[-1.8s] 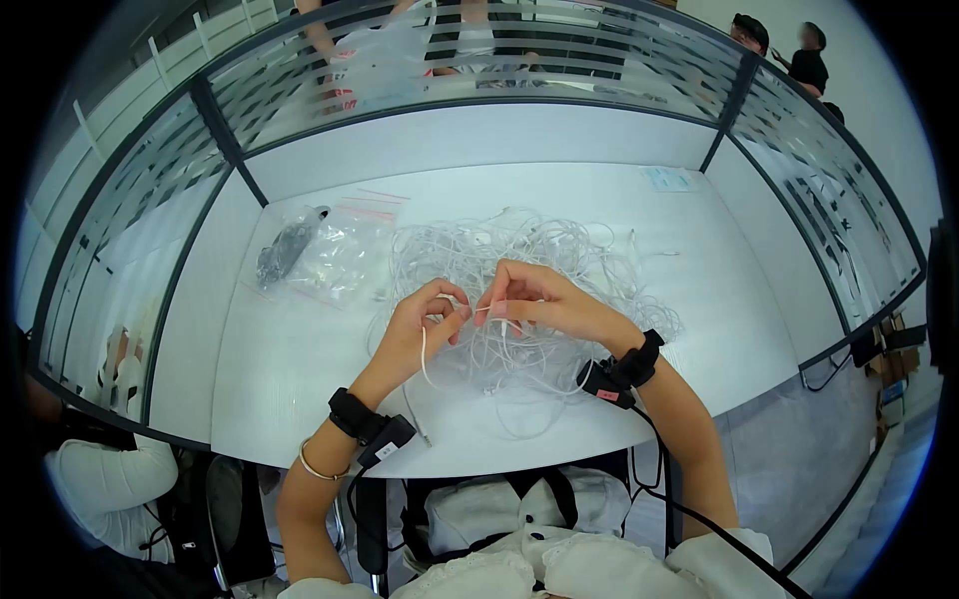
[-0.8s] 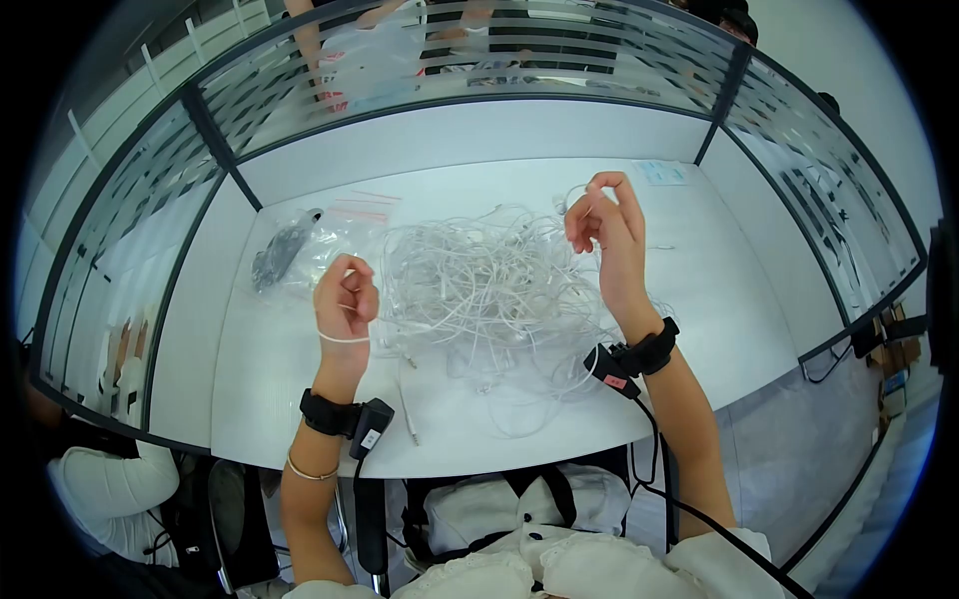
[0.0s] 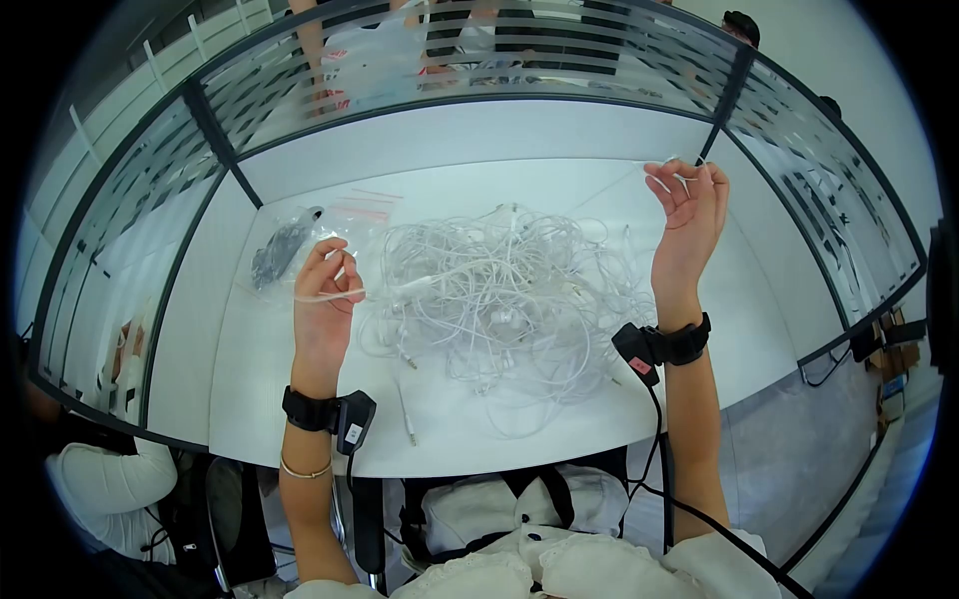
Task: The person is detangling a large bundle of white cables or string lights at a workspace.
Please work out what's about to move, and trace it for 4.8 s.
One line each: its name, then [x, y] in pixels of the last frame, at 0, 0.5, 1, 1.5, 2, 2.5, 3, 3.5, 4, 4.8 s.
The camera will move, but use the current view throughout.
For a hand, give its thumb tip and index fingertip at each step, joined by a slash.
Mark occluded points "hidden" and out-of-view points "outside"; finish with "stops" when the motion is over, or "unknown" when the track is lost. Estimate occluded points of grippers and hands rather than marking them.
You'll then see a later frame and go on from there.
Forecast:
tangled bundle of white earphone cables: [498, 297] [503, 293] [492, 296] [490, 298] [489, 304] [484, 309] [489, 303] [473, 300] [481, 300] [491, 299]
left hand: [335, 256]/[344, 243] [392, 300]/[401, 296] [368, 277]/[369, 233] [400, 299]/[375, 222] [423, 299]/[393, 229] [416, 292]/[426, 255] [405, 281]/[430, 273] [399, 283]/[430, 277] [373, 265]/[412, 271] [360, 272]/[391, 267]
right hand: [709, 172]/[699, 166] [685, 167]/[675, 166] [610, 184]/[611, 190] [564, 215]/[565, 221] [519, 243]/[524, 257] [493, 274]/[497, 279] [510, 253]/[512, 244] [476, 328]/[484, 316] [524, 286]/[531, 291] [524, 279]/[516, 273]

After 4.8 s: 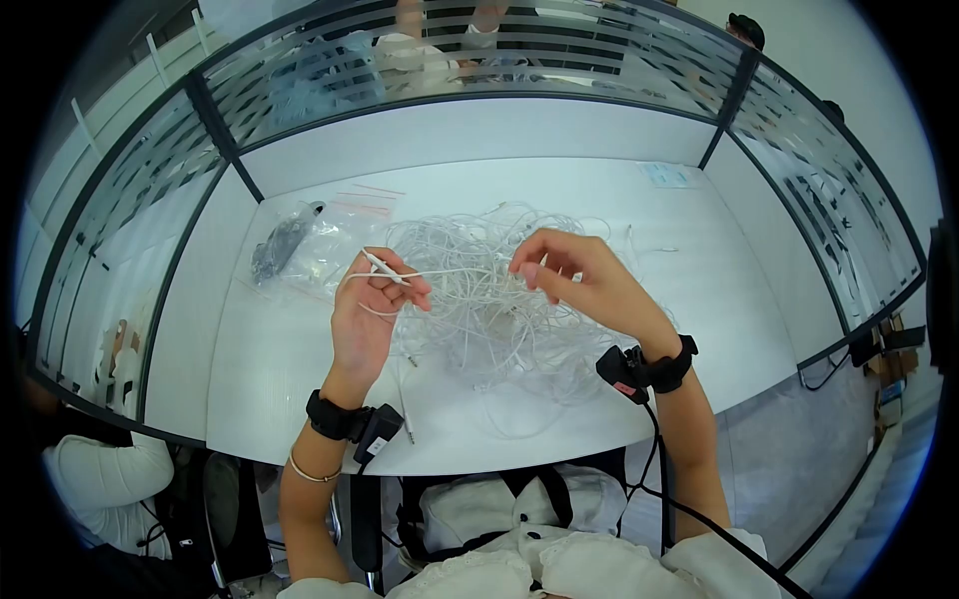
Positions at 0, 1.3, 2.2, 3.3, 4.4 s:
left hand: [362, 267]/[393, 263] [426, 310]/[427, 296] [391, 268]/[401, 269] [314, 251]/[336, 248] [308, 246]/[327, 266]
right hand: [528, 277]/[520, 271] [520, 324]/[510, 317] [565, 224]/[552, 249] [559, 254]/[561, 270] [513, 319]/[494, 310]

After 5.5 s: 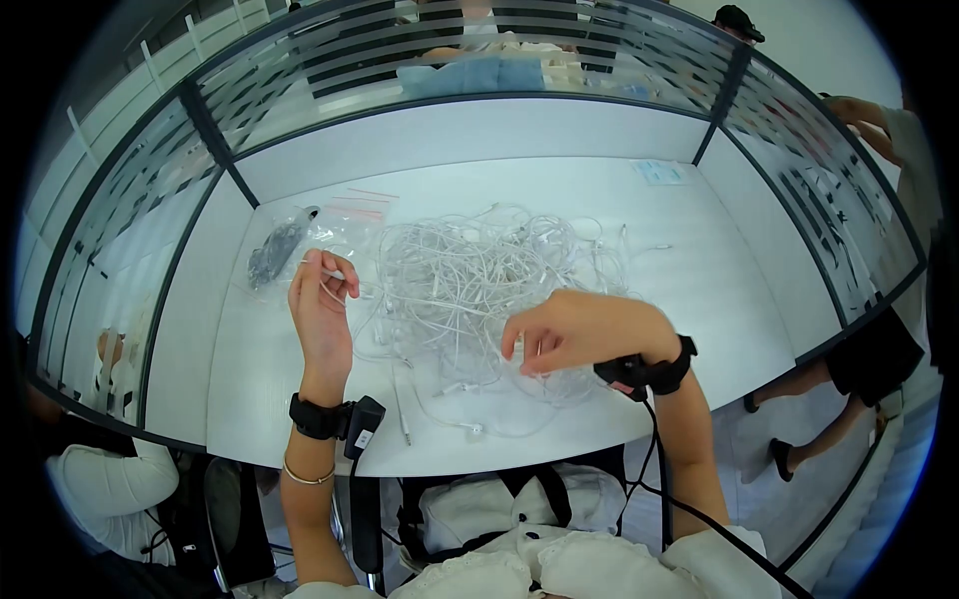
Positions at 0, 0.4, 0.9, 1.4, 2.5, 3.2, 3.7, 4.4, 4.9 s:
left hand: [312, 251]/[329, 274] [313, 252]/[330, 275] [321, 253]/[339, 277] [401, 286]/[389, 287] [293, 257]/[323, 270] [374, 274]/[376, 266] [353, 258]/[381, 274] [342, 259]/[367, 271] [345, 260]/[371, 278]
right hand: [532, 370]/[520, 356] [549, 264]/[539, 258] [554, 284]/[545, 279] [586, 218]/[591, 208] [510, 318]/[504, 298] [532, 282]/[522, 268] [553, 303]/[521, 302] [500, 295]/[501, 288] [546, 235]/[545, 238]

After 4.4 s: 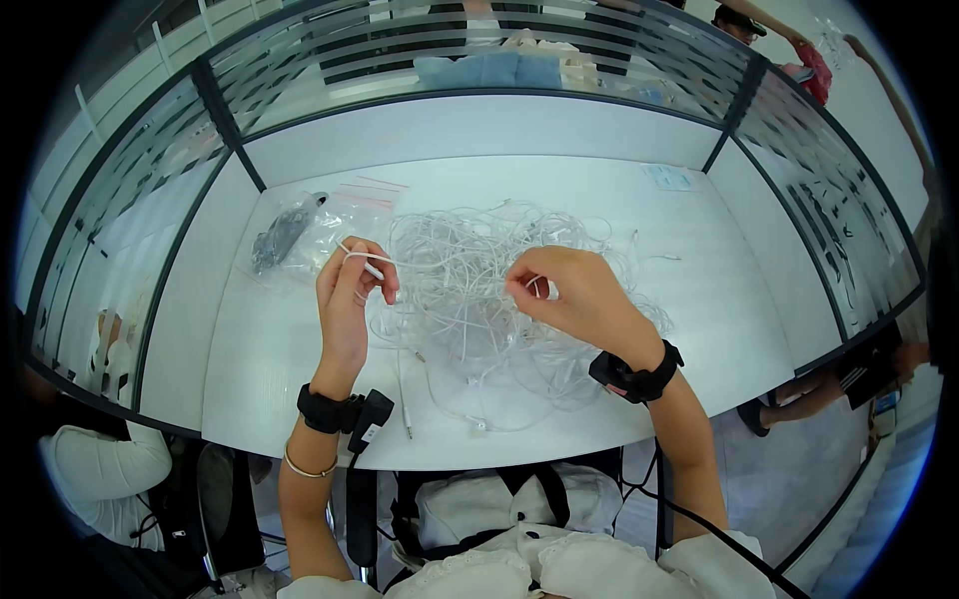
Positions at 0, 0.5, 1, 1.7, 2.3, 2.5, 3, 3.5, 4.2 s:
tangled bundle of white earphone cables: [485, 299] [497, 291] [501, 294] [506, 287] [509, 299] [505, 298] [508, 299] stops
left hand: [357, 246]/[382, 261] [360, 248]/[385, 268] [331, 244]/[356, 257] [335, 244]/[356, 251] [330, 242]/[353, 252] [320, 245]/[342, 257] [337, 248]/[353, 261] [468, 272]/[477, 262] [501, 302]/[500, 291]
right hand: [515, 291]/[516, 285] [566, 234]/[565, 237] [642, 198]/[636, 252] [491, 401]/[456, 370] [565, 244]/[546, 245] [556, 295]/[553, 292] [573, 290]/[565, 282] [564, 252]/[558, 239] [549, 300]/[541, 293]

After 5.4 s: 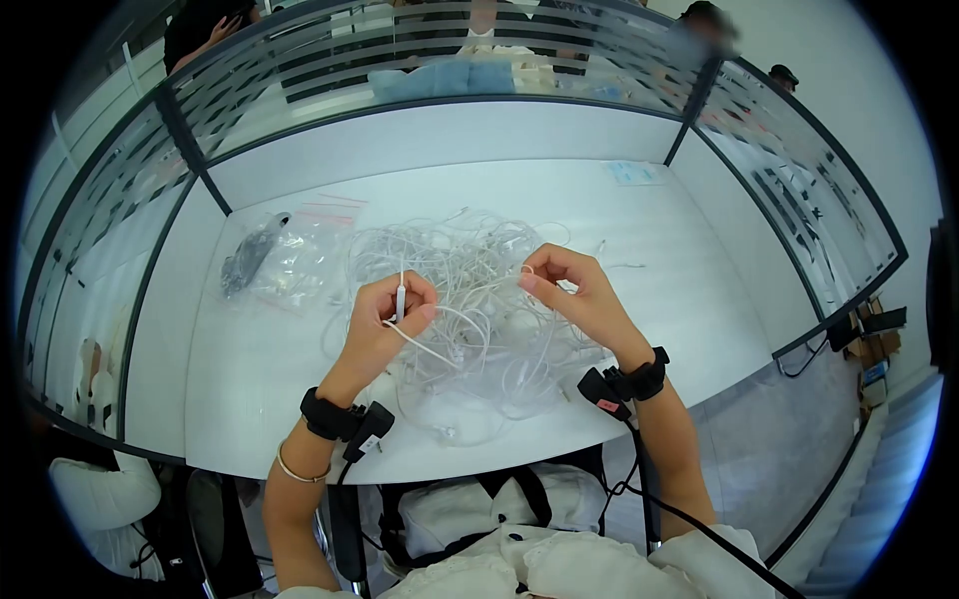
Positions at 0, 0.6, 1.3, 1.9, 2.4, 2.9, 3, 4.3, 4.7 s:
tangled bundle of white earphone cables: [474, 311] [472, 309] [468, 303] [470, 317] [473, 319] [474, 323] [474, 323] [468, 336] [466, 343]
left hand: [434, 306]/[430, 312] [412, 287]/[401, 331] [477, 347]/[484, 298] [458, 320]/[457, 308] [466, 326]/[465, 314] [464, 324]/[461, 315] [462, 321]/[459, 312] [424, 325]/[437, 325] [471, 330]/[479, 286]
right hand: [522, 281]/[528, 284] [540, 263]/[545, 286] [496, 341]/[502, 336] [507, 322]/[507, 321] [498, 325]/[491, 304] [508, 307]/[505, 296] [518, 295]/[521, 286] [529, 275]/[529, 267] [510, 296]/[510, 282]

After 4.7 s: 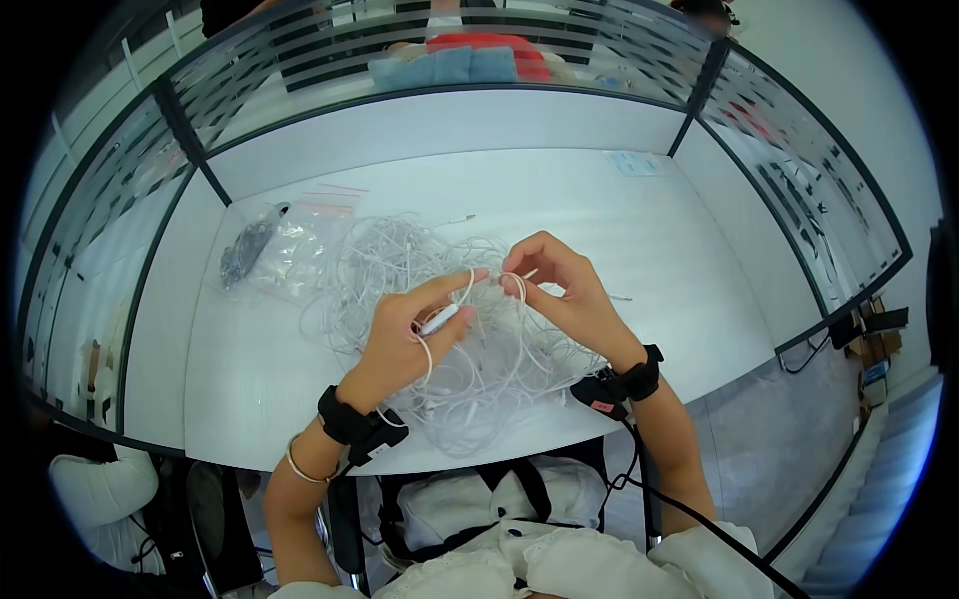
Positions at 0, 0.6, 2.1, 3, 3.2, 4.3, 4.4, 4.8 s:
left hand: [469, 319]/[478, 275] [463, 301]/[463, 278] [424, 272]/[442, 276] [430, 276]/[429, 281] [424, 275]/[425, 278] [425, 266]/[423, 276] stops
right hand: [510, 284]/[510, 271] [503, 300]/[494, 289] [506, 280]/[507, 292] [510, 278]/[507, 286] [494, 304]/[495, 306] [482, 363]/[498, 355] [481, 355]/[498, 357] [515, 287]/[489, 302]

